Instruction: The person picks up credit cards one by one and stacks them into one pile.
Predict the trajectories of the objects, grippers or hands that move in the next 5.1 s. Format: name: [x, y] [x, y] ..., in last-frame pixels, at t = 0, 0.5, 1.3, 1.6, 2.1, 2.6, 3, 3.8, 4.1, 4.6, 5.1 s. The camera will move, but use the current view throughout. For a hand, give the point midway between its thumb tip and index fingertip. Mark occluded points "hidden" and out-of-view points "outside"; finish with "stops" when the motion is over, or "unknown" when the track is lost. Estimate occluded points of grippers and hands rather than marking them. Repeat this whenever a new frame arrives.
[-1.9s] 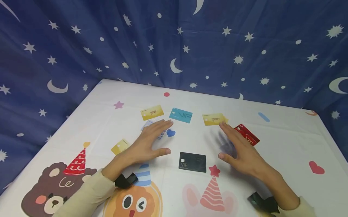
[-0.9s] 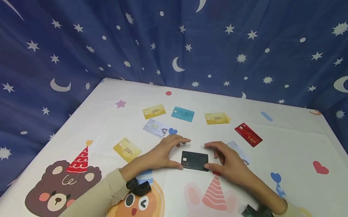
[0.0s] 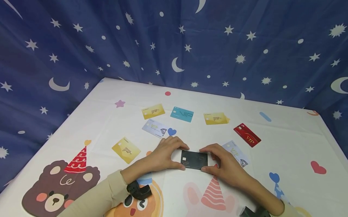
black VIP card: [194, 160] [194, 160] [195, 160] [194, 160] [194, 159] [195, 156] [196, 152] [197, 138] [195, 135] stops
left hand: [187, 159] [187, 159] [186, 159] [186, 159] [185, 158] [187, 154] [187, 149] [188, 135] stops
right hand: [200, 160] [199, 161] [199, 161] [199, 162] [198, 162] [200, 158] [202, 154] [203, 138] stops

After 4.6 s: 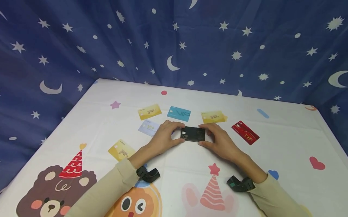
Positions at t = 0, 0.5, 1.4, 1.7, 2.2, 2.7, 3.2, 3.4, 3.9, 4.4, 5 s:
gold VIP card: [121, 151] [121, 151] [121, 151] [121, 151] [121, 151] [121, 151] [121, 151] [121, 151] [121, 151] [122, 156] [124, 158]
left hand: [184, 134] [183, 134] [183, 133] [183, 132] [151, 132] [122, 135] [118, 139] [119, 143] [120, 147] [124, 148] [125, 149]
right hand: [198, 136] [198, 137] [198, 136] [197, 135] [175, 140] [151, 145] [136, 149] [131, 152] [131, 156] stops

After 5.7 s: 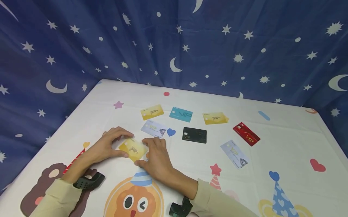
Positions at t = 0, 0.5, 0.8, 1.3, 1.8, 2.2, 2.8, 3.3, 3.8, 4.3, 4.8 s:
right hand: [139, 151] [141, 147] [142, 147] [140, 147] [141, 148] [141, 145] [140, 144] [142, 144] [143, 143] [145, 140] [152, 135]

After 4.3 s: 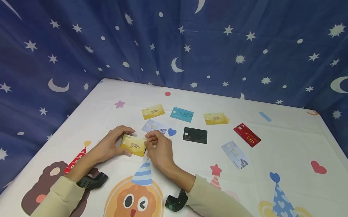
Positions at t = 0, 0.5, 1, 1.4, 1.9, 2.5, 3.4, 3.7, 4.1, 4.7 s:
gold VIP card: [133, 145] [138, 142] [144, 137] [154, 135] [175, 134] [193, 132] [198, 135] stops
left hand: [133, 143] [132, 139] [134, 136] [143, 133] [163, 131] [185, 129] [190, 134] stops
right hand: [146, 139] [152, 135] [158, 133] [166, 137] [182, 137] [201, 134] [204, 138] stops

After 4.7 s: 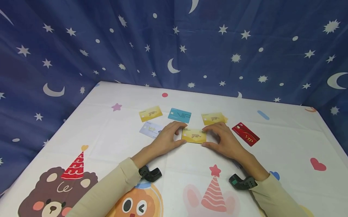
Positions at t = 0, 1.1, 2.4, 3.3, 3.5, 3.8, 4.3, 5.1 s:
left hand: [186, 133] [186, 133] [185, 132] [147, 125] stops
right hand: [202, 139] [202, 139] [200, 138] [165, 134] [160, 134] [158, 133] stops

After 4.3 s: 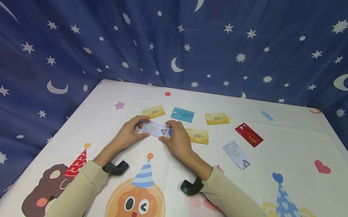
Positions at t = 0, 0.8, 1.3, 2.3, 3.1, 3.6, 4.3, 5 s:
pale blue VIP card with diamond: [156, 130] [155, 128] [156, 129] [157, 129] [159, 127] [171, 126] [187, 129] [197, 133]
left hand: [149, 127] [149, 126] [149, 126] [148, 125] [148, 124] [161, 123] [177, 126] [188, 130]
right hand: [163, 131] [161, 131] [161, 131] [161, 131] [166, 129] [179, 125] [194, 129] [204, 135]

